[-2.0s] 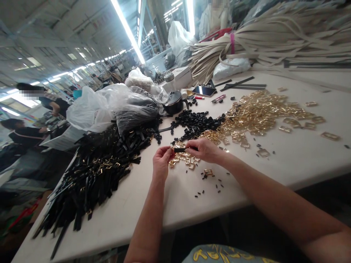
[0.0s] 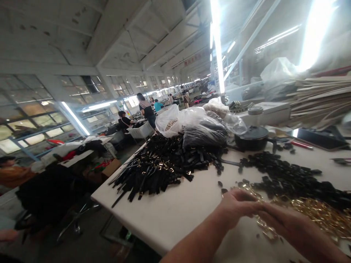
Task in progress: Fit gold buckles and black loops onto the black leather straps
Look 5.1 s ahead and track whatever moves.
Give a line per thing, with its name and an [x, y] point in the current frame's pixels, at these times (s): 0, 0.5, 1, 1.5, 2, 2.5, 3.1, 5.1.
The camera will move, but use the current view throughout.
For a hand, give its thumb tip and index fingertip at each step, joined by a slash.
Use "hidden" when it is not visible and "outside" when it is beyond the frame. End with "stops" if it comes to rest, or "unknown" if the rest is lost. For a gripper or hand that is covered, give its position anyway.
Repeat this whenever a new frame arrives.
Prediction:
black leather strap: hidden hidden [263, 204] [253, 201] [250, 199] [249, 200] [248, 203] hidden
left hand: [263, 206]/[258, 201] [261, 205]/[259, 202] [250, 194]/[247, 195] [256, 200]/[252, 198] [257, 203]/[252, 200] [260, 206]/[258, 201] [260, 210]/[252, 206] unknown

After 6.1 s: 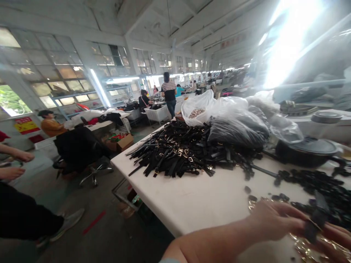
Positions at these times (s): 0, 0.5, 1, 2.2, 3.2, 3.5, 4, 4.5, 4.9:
black leather strap: hidden [331, 202] [295, 206] [311, 204] [300, 202] [301, 203] [303, 203] [299, 206] [298, 208]
gold buckle: hidden hidden [325, 238] [335, 231] [320, 228] [320, 228] [319, 228] [310, 228] [315, 233]
small black loop: hidden [249, 190] [249, 190] [249, 190] [271, 197] [275, 200] [290, 212] [299, 220] [305, 225]

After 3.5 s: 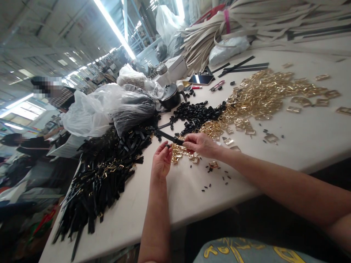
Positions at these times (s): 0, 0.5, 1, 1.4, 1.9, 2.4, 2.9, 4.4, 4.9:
black leather strap: [172, 138] [172, 137] [173, 140] [174, 141] [174, 140] [171, 140] [172, 140] [169, 148] [166, 147]
small black loop: [168, 146] [174, 147] [178, 147] [182, 146] [182, 147] hidden hidden hidden hidden
left hand: [168, 146]/[166, 143] [175, 147]/[172, 144] [177, 147]/[175, 145] [181, 149]/[179, 145] [184, 150]/[180, 145] [187, 152]/[186, 146] [186, 150]/[187, 147] [182, 147]/[178, 145] [178, 146]/[177, 144]
right hand: [183, 144]/[185, 147] [182, 145]/[184, 147] [183, 148]/[185, 151] [186, 147]/[188, 150] [185, 148]/[187, 151] [189, 149]/[184, 153] [189, 149]/[186, 151] [187, 148]/[187, 149] unknown

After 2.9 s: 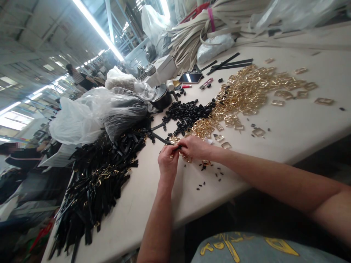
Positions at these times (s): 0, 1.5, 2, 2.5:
black leather strap: [164, 141] [162, 149] [158, 149] hidden
left hand: [179, 150]/[179, 147] [174, 147]/[171, 146] [170, 147]/[169, 145] [73, 189]/[74, 189]

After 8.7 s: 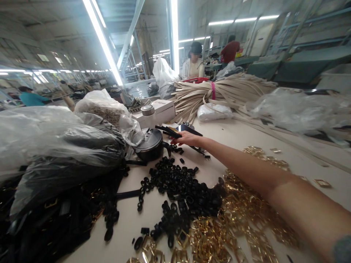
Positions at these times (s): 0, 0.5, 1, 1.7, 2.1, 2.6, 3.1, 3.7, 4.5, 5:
bunch of black leather straps: [181, 137] [183, 139] [187, 153] [171, 211] [182, 191] [224, 146] [217, 151] [208, 188] outside outside
right hand: [174, 143]/[170, 140] [177, 146]/[173, 143] [176, 158]/[173, 151] [154, 211]/[151, 199] [169, 192]/[163, 177] [212, 141]/[211, 141] [207, 154]/[209, 153] [198, 198]/[196, 191] outside outside

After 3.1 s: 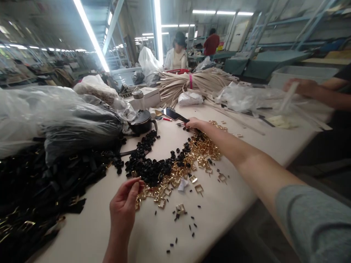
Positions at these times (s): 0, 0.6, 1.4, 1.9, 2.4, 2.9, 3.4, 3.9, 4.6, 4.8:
bunch of black leather straps: [189, 124] [181, 142] [161, 168] [176, 181] [185, 167] [199, 166] stops
black leather strap: hidden hidden hidden hidden hidden [151, 184] [154, 184] [158, 183] [158, 194] [158, 192]
left hand: [138, 184]/[138, 179] [133, 183]/[133, 179] [137, 180]/[133, 172] [150, 184]/[150, 188] [142, 186]/[148, 193] [140, 186]/[150, 194] [139, 182]/[150, 194] [147, 183]/[155, 189] [150, 184]/[150, 185] [149, 185]/[150, 186]
right hand: [183, 126]/[184, 126] [175, 148]/[174, 146] [161, 173]/[157, 171] [174, 183]/[179, 195] [183, 158]/[186, 158] [157, 186]/[152, 179] [162, 186]/[159, 182] [161, 186]/[157, 182] [162, 187]/[171, 195] [161, 186]/[170, 194]

